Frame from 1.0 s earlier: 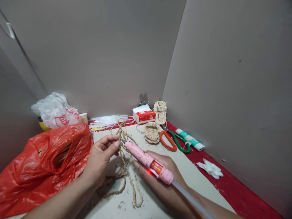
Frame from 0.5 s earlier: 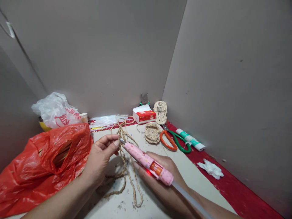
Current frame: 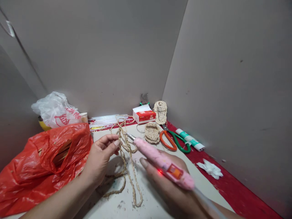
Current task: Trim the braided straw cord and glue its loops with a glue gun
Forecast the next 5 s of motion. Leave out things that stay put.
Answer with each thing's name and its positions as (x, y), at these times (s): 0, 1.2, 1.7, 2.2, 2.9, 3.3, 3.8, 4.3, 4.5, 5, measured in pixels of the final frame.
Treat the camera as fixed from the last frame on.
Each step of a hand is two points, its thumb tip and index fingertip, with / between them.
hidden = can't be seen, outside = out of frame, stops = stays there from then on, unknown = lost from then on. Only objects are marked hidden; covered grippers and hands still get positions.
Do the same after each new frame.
pink glue gun: (162, 162) (158, 151) (158, 153) (158, 151) (159, 149) (162, 149) (161, 149) (161, 150) (159, 152) (164, 147)
braided straw cord: (123, 156) (136, 163) (138, 161) (134, 163) (139, 165) (140, 166) (139, 165) (139, 165) (138, 167) (134, 171)
left hand: (120, 142)/(120, 139) (136, 158)/(135, 155) (145, 168)/(137, 157) (136, 159)/(134, 158) (145, 172)/(142, 167) (140, 167)/(143, 171) (142, 168)/(142, 171) (140, 168)/(136, 159) (137, 166)/(135, 171) (117, 139)/(117, 150)
right hand: (144, 158)/(150, 166) (139, 154)/(139, 160) (141, 155)/(140, 157) unknown

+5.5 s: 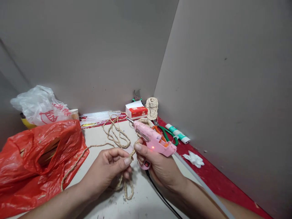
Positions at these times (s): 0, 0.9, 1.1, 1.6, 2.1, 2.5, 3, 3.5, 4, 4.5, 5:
pink glue gun: (153, 141) (151, 139) (150, 141) (152, 138) (154, 142) (155, 139) (154, 138) (162, 139) (136, 157) (137, 154) (137, 154)
braided straw cord: (130, 159) (127, 158) (128, 159) (126, 158) (129, 159) (129, 158) (130, 158) (114, 154) (112, 151) stops
left hand: (133, 160)/(131, 163) (130, 158)/(127, 159) (132, 160)/(130, 162) (130, 158)/(128, 157) (134, 164)/(132, 157) (132, 160)/(130, 159) (130, 159)/(129, 159) (117, 144)/(116, 142) (113, 139)/(111, 137) (114, 142)/(113, 139) (115, 141)/(114, 137)
right hand: (136, 144)/(138, 148) (139, 140)/(135, 141) (136, 143)/(137, 146) (142, 138)/(137, 137) (138, 145)/(140, 149) (140, 141)/(140, 136) (138, 140)/(139, 138) (145, 140)/(142, 137) (126, 162)/(123, 148) (127, 158)/(124, 147) (126, 159)/(123, 148)

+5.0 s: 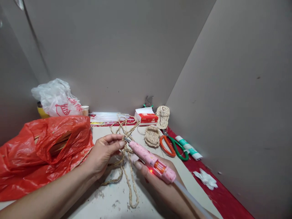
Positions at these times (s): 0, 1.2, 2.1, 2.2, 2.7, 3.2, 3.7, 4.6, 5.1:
pink glue gun: (151, 161) hidden (155, 158) (157, 158) (144, 161) (146, 165) stops
braided straw cord: (123, 153) (123, 155) (123, 154) (123, 154) (121, 150) (136, 164) (143, 170) (142, 172) (141, 172)
left hand: (127, 143)/(124, 139) (125, 142)/(121, 139) (126, 143)/(123, 137) (125, 142)/(123, 137) (121, 138)/(119, 133) (139, 160)/(138, 154) (144, 170)/(146, 166) (148, 172)/(143, 173) (146, 168)/(142, 172)

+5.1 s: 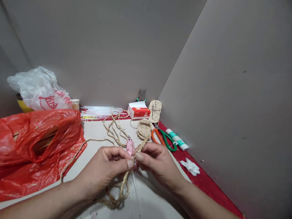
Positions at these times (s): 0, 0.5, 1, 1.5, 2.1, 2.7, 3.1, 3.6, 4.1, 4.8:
braided straw cord: (131, 165) (131, 165) (128, 162) (118, 157) (127, 163) (127, 161) (125, 155) (128, 159) (128, 155) (129, 156)
left hand: (136, 161)/(133, 165) (137, 161)/(135, 167) (135, 157)/(134, 163) (125, 147)/(123, 151) (135, 156)/(132, 161) (138, 161)/(131, 164) (129, 155)/(128, 157) (127, 161)/(132, 157) (130, 155)/(129, 153) (130, 157)/(130, 154)
right hand: (137, 155)/(137, 160) (144, 148)/(138, 159) (138, 149)/(138, 162) (135, 193)/(150, 201) (133, 151)/(134, 157) (140, 144)/(138, 148) (151, 136)/(146, 130) (134, 159)/(132, 160) (137, 155)/(142, 164) (138, 157)/(142, 165)

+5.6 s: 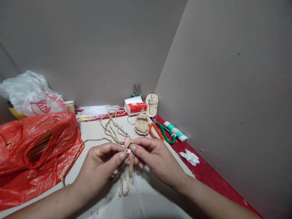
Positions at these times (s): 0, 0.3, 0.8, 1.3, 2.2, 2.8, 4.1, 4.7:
pink glue gun: (129, 153) (129, 153) (129, 153) (129, 153) (129, 153) (129, 153) (171, 149) (162, 155)
braided straw cord: (127, 155) (127, 158) (127, 157) (131, 161) (127, 154) (115, 151) (121, 157) (127, 158)
left hand: (129, 154)/(130, 158) (129, 152)/(128, 158) (132, 155)/(133, 172) (133, 162)/(134, 182) (132, 158)/(136, 160) (118, 141)/(119, 150) (123, 149)/(127, 154) (131, 166)/(131, 154)
right hand: (129, 145)/(130, 156) (128, 146)/(128, 157) (129, 145)/(128, 151) (137, 147)/(128, 150) (135, 146)/(129, 148) (134, 152)/(127, 142) (149, 153)/(147, 151) (142, 164)/(140, 159)

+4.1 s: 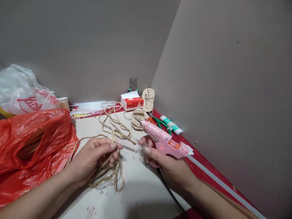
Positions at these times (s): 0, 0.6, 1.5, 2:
pink glue gun: (166, 143) (157, 150) (157, 149) (159, 146)
braided straw cord: (116, 153) (123, 154) (128, 166) (128, 171)
left hand: (118, 145)/(123, 150) (126, 162)/(126, 150) (130, 174)/(131, 182) (128, 172)/(133, 176)
right hand: (145, 148)/(143, 146) (137, 159)/(135, 154) (142, 161)/(129, 142) (143, 153)/(142, 162)

